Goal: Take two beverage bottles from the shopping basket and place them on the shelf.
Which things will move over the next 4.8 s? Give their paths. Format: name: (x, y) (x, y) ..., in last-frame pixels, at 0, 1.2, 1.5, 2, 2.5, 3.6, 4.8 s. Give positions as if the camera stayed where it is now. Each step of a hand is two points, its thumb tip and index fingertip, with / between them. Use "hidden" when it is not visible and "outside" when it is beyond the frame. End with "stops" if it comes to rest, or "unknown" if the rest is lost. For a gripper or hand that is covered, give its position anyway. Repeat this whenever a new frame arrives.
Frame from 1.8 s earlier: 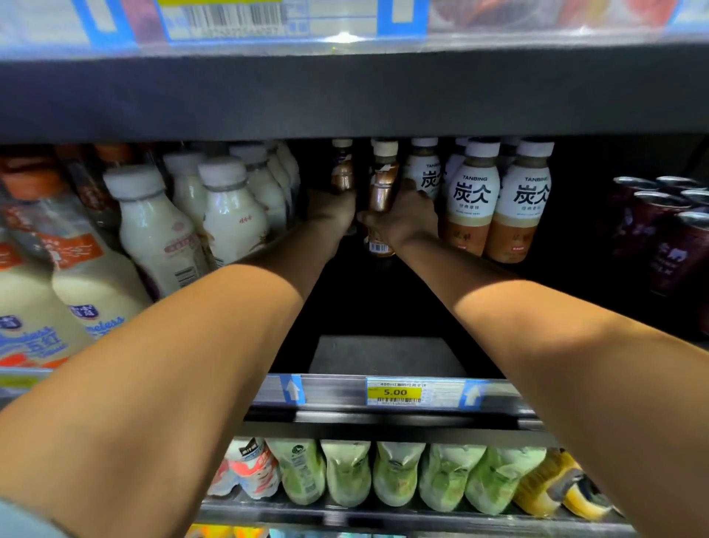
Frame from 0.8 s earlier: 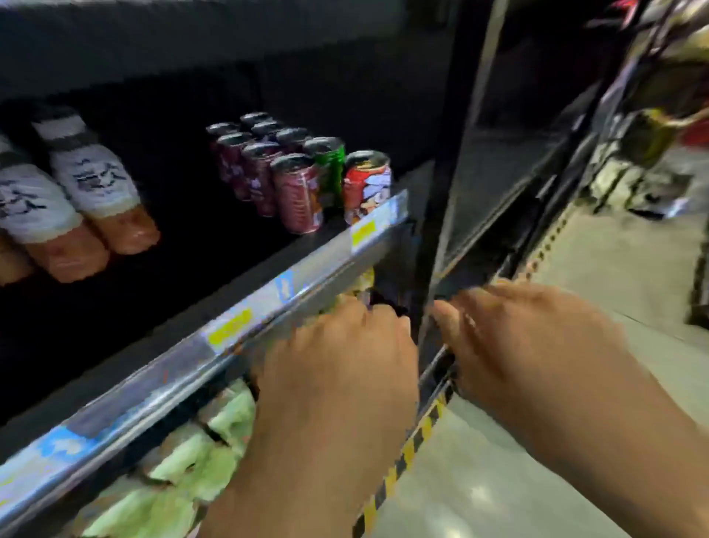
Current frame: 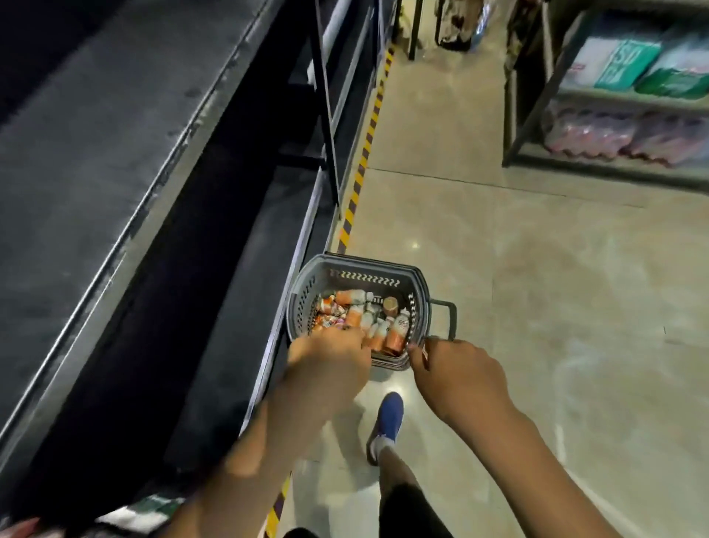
white and tan Tanbing latte bottle: (349, 297) (354, 296) (354, 297) (362, 288) (359, 192) hidden hidden
white and tan Tanbing latte bottle: (397, 334) (394, 323) (386, 323) (391, 303) (416, 208) hidden hidden
left hand: (367, 334)/(356, 337) (360, 307)/(352, 287) (362, 305)/(352, 288) (371, 298)/(363, 283) (378, 190)/(358, 176) unknown
right hand: (410, 337)/(422, 350) (384, 317)/(404, 324) (377, 316)/(395, 322) (382, 295)/(396, 298) (398, 193)/(421, 187) unknown

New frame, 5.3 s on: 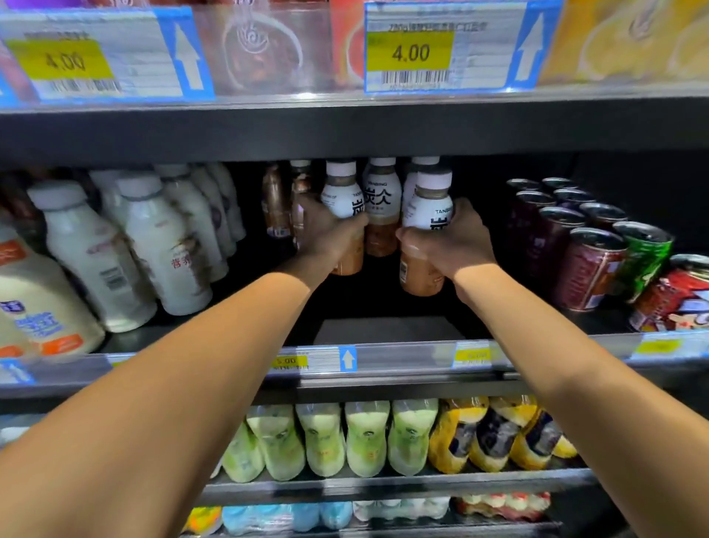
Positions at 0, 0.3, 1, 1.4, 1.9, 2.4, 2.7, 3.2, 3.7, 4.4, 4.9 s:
white and tan Tanbing latte bottle: (427, 233) (425, 225) (427, 221) (427, 219) (430, 219) (429, 219) (440, 234) stops
left hand: (374, 214)/(323, 203) (377, 203)/(334, 203) (362, 203)/(331, 201) (359, 203)/(331, 202) (359, 201)/(330, 202) (354, 206)/(330, 196) (407, 243)/(386, 262) outside outside outside outside
right hand: (398, 230)/(433, 214) (397, 225)/(433, 210) (399, 222)/(437, 207) (401, 221)/(434, 204) (406, 223)/(437, 205) (400, 220)/(440, 205) (468, 222)/(482, 239) outside outside outside outside

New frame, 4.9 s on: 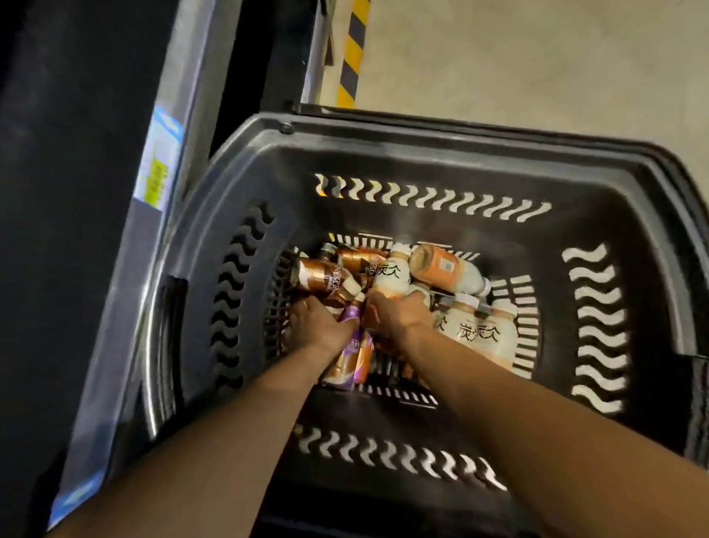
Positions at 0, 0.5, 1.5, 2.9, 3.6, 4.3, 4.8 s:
brown Nescafe bottle with white swirl: (338, 327) (325, 318) hidden hidden hidden hidden hidden
right hand: (372, 288)/(407, 300) (357, 271)/(378, 286) unknown

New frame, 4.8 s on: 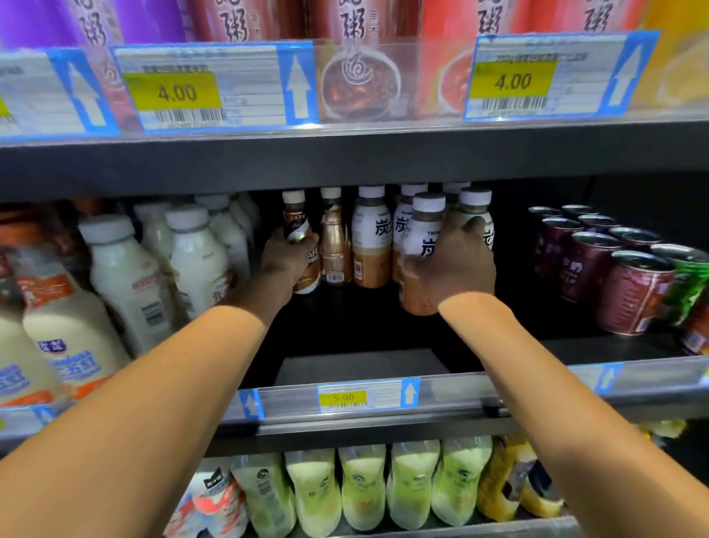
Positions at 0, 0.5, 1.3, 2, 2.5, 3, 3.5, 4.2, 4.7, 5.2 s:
white and tan Tanbing latte bottle: (423, 254) (420, 250) (421, 249) (434, 231) stops

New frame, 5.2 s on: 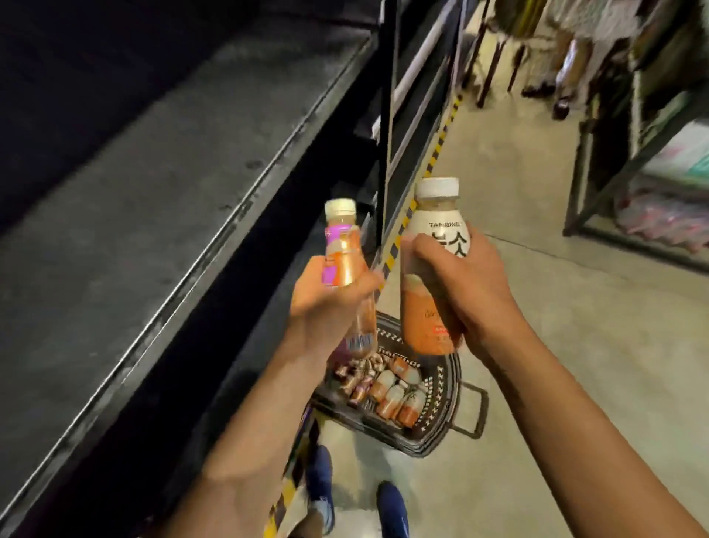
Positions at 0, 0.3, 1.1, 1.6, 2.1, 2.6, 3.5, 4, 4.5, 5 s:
purple and orange Nescafe bottle: (349, 280) outside hidden hidden hidden hidden hidden hidden hidden hidden
white and orange Tanbing coffee bottle: (435, 267) (77, 437) hidden hidden hidden hidden hidden hidden hidden hidden
left hand: (383, 270)/(359, 267) (47, 423)/(11, 409) unknown
right hand: (404, 237)/(417, 234) outside/(102, 305) unknown

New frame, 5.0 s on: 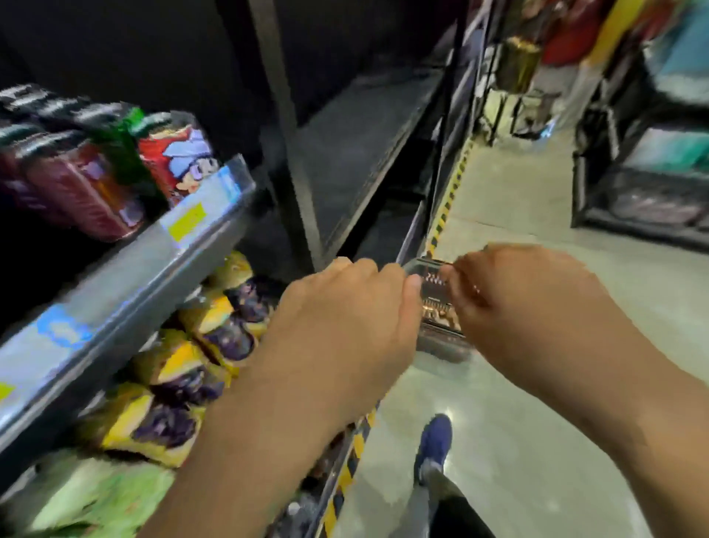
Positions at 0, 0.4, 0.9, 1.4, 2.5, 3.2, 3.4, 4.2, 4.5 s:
orange Nescafe bottle with cream cap: hidden hidden hidden hidden (436, 296) (492, 120) (473, 96) (269, 172) hidden
white and orange Tanbing coffee bottle: hidden hidden hidden (455, 307) (454, 304) (526, 121) (508, 91) (320, 78) hidden
left hand: (411, 273)/(384, 305) (490, 181)/(488, 194) (480, 223)/(471, 233) (436, 303)/(434, 299) (445, 291)/(438, 295) (509, 105)/(499, 115) (489, 76)/(478, 94) (279, 101)/(269, 155) unknown
right hand: (442, 263)/(480, 299) (538, 176)/(561, 188) (502, 234)/(503, 238) (448, 303)/(450, 312) (447, 291)/(453, 300) (513, 110)/(521, 108) (491, 82)/(496, 82) (283, 87)/(245, 53) unknown

